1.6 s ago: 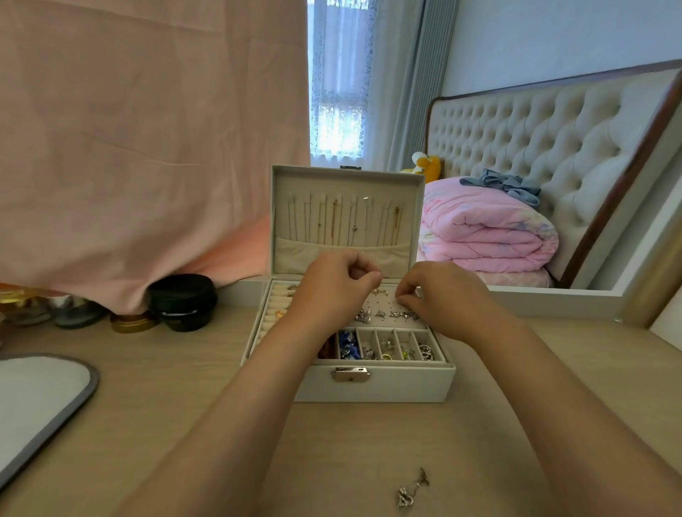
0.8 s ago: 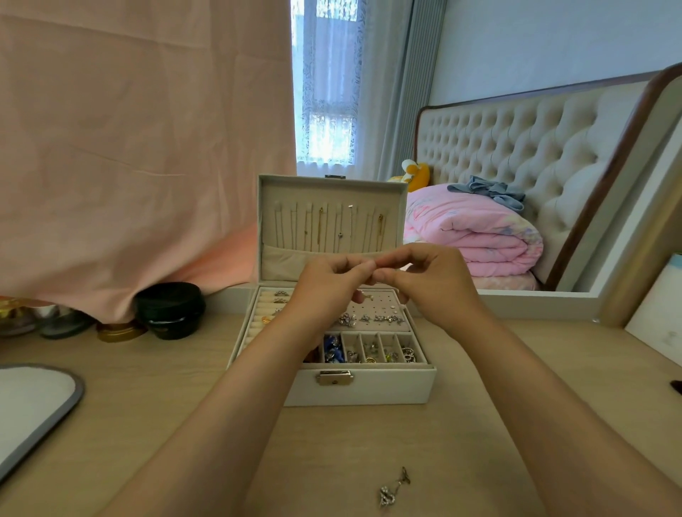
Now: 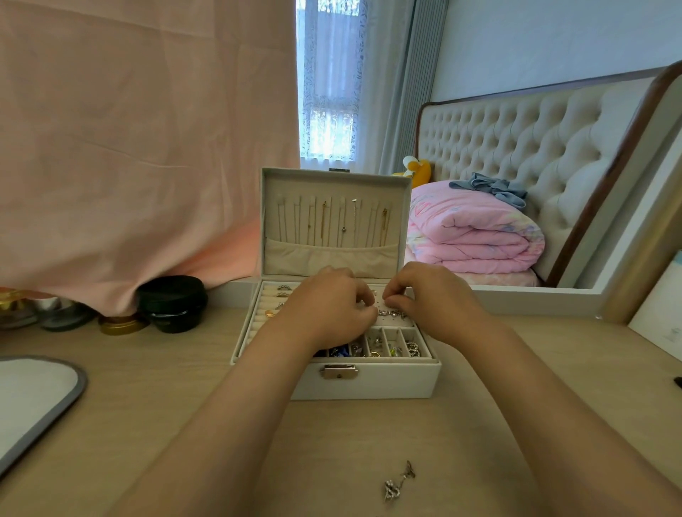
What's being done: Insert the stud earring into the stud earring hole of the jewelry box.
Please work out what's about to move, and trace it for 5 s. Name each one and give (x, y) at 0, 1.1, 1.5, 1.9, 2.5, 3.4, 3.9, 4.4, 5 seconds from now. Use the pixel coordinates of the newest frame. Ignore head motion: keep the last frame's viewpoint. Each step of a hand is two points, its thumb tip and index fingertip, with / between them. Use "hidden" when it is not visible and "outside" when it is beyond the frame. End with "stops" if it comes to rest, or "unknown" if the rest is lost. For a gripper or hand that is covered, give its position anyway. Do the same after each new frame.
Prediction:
small metal stud earring: (409, 470) (409, 470) (409, 470) (404, 466) (404, 451) (382, 421) (379, 415) (394, 346) (407, 307)
left hand: (377, 302)/(376, 297) (387, 300)/(386, 293) (395, 425)/(394, 427) (384, 480)/(409, 472) (378, 476)/(387, 462) (381, 428)/(381, 438) (374, 407)/(379, 422) (397, 338)/(398, 356) (391, 287)/(403, 292)
right hand: (385, 298)/(383, 299) (392, 307)/(388, 308) (411, 439)/(397, 429) (413, 474)/(397, 465) (407, 446)/(403, 458) (390, 420)/(388, 430) (370, 447)/(390, 429) (399, 354)/(393, 336) (414, 307)/(405, 309)

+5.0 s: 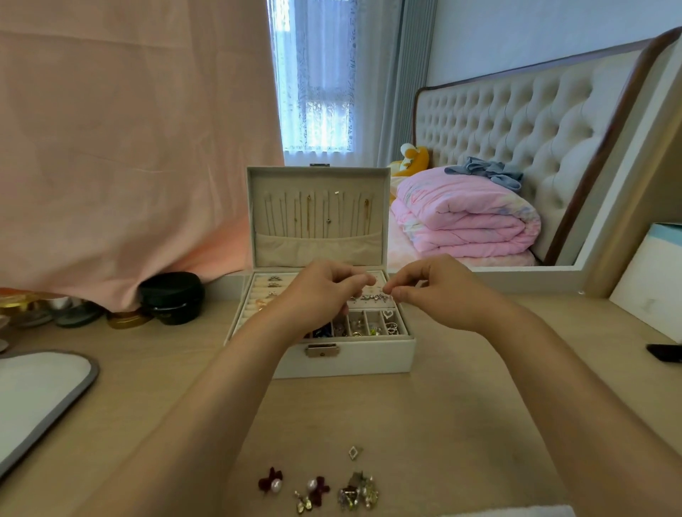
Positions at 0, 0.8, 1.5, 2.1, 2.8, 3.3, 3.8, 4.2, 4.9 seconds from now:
dark red bow pearl earring: (318, 489) (318, 489) (318, 489) (318, 489) (318, 489) (318, 489) (318, 489) (309, 473) (286, 427)
left hand: (366, 272)/(379, 276) (365, 254)/(354, 257) (332, 255)/(336, 245) (349, 300)/(344, 275) (349, 300)/(345, 276) (352, 288)/(354, 275) (285, 427)/(293, 432) (281, 488)/(291, 478) (285, 440)/(285, 438)
right hand: (391, 290)/(382, 292) (358, 271)/(350, 248) (352, 244)/(347, 240) (376, 265)/(371, 266) (376, 272)/(369, 273) (366, 285)/(354, 285) (303, 454)/(290, 452) (302, 482)/(291, 477) (277, 414)/(277, 443)

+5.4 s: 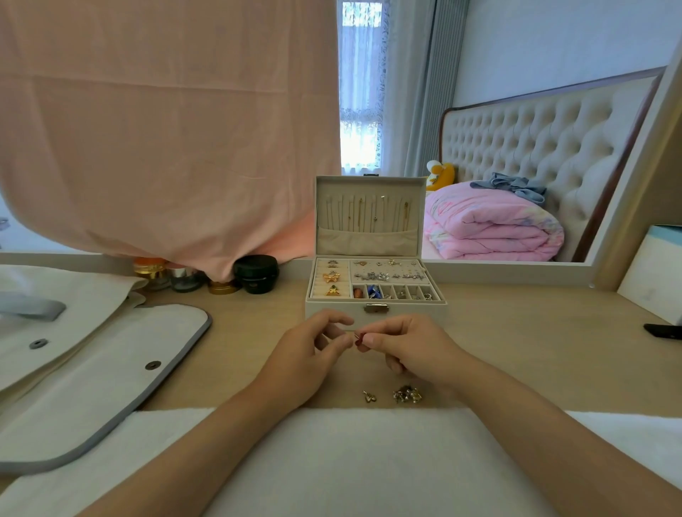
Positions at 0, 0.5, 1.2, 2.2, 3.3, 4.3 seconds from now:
dark red bow pearl earring: hidden hidden hidden hidden (364, 236) (360, 266)
dark red bow pearl earring: (360, 339) (362, 322) (376, 244) (356, 267) stops
left hand: (352, 336)/(358, 324) (363, 326)/(369, 326) (366, 236)/(366, 238) (349, 230)/(348, 233) (359, 232)/(364, 232) (350, 263)/(364, 259)
right hand: (365, 336)/(354, 334) (369, 319)/(369, 319) (380, 242)/(374, 236) (357, 256)/(349, 255) (359, 242)/(359, 230) (368, 266)/(358, 265)

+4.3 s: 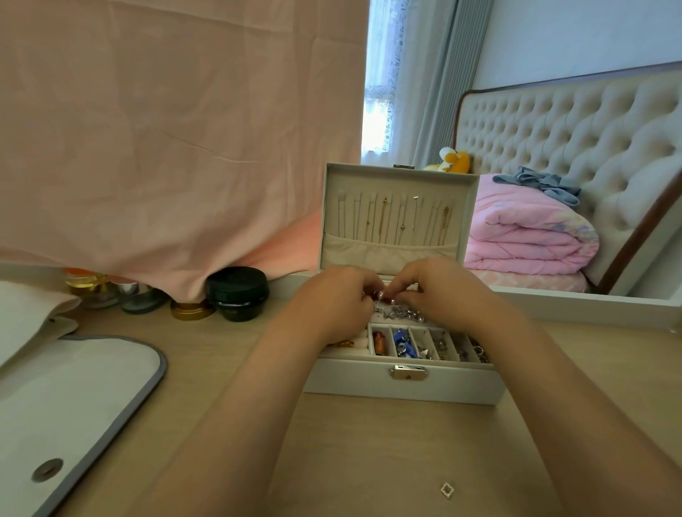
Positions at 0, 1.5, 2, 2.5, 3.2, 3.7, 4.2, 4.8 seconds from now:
diamond-shaped stud earring: (448, 489) (448, 489) (444, 495) (438, 463) (441, 391) (441, 281) (420, 272) (412, 284)
small gold stud earring: outside outside outside (400, 492) hidden hidden hidden hidden
left hand: (369, 294)/(388, 286) (412, 392)/(413, 395) outside (406, 498)/(416, 500) (435, 388)/(439, 395) (438, 279)/(439, 285) (406, 259)/(405, 255) (404, 263)/(399, 264)
right hand: (392, 295)/(379, 294) (424, 420)/(414, 418) (447, 492)/(431, 484) (436, 459)/(430, 462) (436, 387)/(440, 388) (436, 276)/(438, 278) (418, 275)/(419, 269) (412, 283)/(411, 283)

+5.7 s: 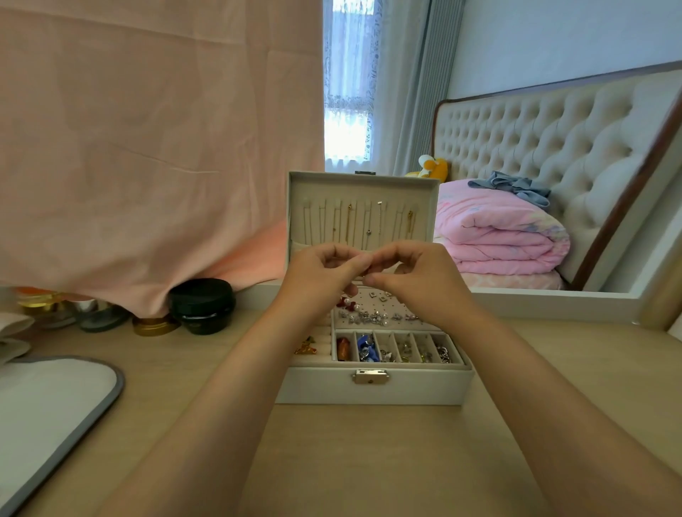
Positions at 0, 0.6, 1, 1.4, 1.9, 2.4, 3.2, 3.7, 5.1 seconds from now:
small gold stud earring: (365, 267) (372, 264) (368, 260) (365, 286) (357, 299) (357, 303) hidden hidden hidden
left hand: (369, 254)/(367, 255) (367, 259)/(369, 260) (367, 261)/(369, 261) (354, 291)/(362, 286) (352, 299)/(357, 291) (353, 300)/(356, 289) (396, 398)/(392, 406) outside (388, 511)/outside
right hand: (362, 280)/(365, 264) (378, 261)/(369, 262) (370, 266)/(369, 254) (368, 286)/(361, 283) (360, 292)/(359, 291) (372, 296)/(357, 301) (404, 413)/(395, 411) (418, 513)/outside (421, 477)/(419, 483)

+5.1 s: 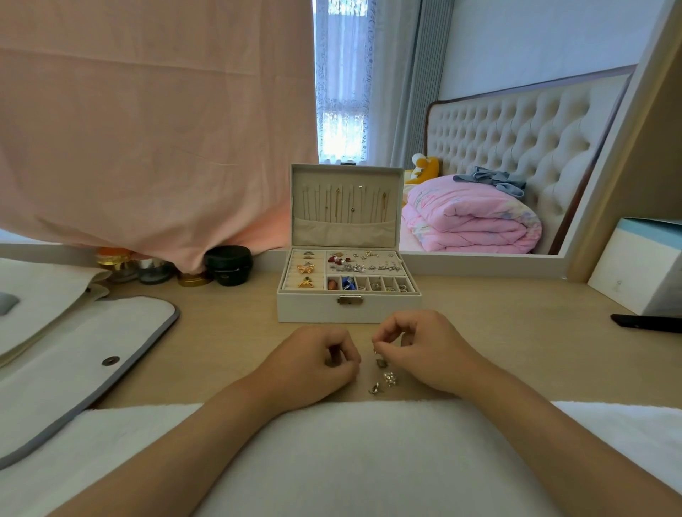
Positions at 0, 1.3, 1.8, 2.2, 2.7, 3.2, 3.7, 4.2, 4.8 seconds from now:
small red stud earring: (375, 350) (355, 215) (351, 225) (358, 252) (346, 256) (346, 256) (346, 256) hidden hidden
small sparkly stud earring: hidden hidden hidden hidden hidden (349, 225) (354, 224) (372, 243) (366, 254)
left hand: (356, 361)/(362, 365) (356, 220)/(357, 220) (354, 229)/(355, 230) (341, 229)/(343, 230) (346, 231)/(347, 233) (344, 221)/(349, 222) (351, 219)/(354, 222) (356, 246)/(366, 248) (358, 255)/(366, 255)
right hand: (377, 345)/(374, 344) (357, 220)/(353, 210) (353, 230)/(351, 223) (359, 256)/(360, 254) (354, 258)/(353, 258) (356, 235)/(352, 222) (355, 230)/(354, 220) (374, 245)/(369, 242) (369, 252)/(369, 252)

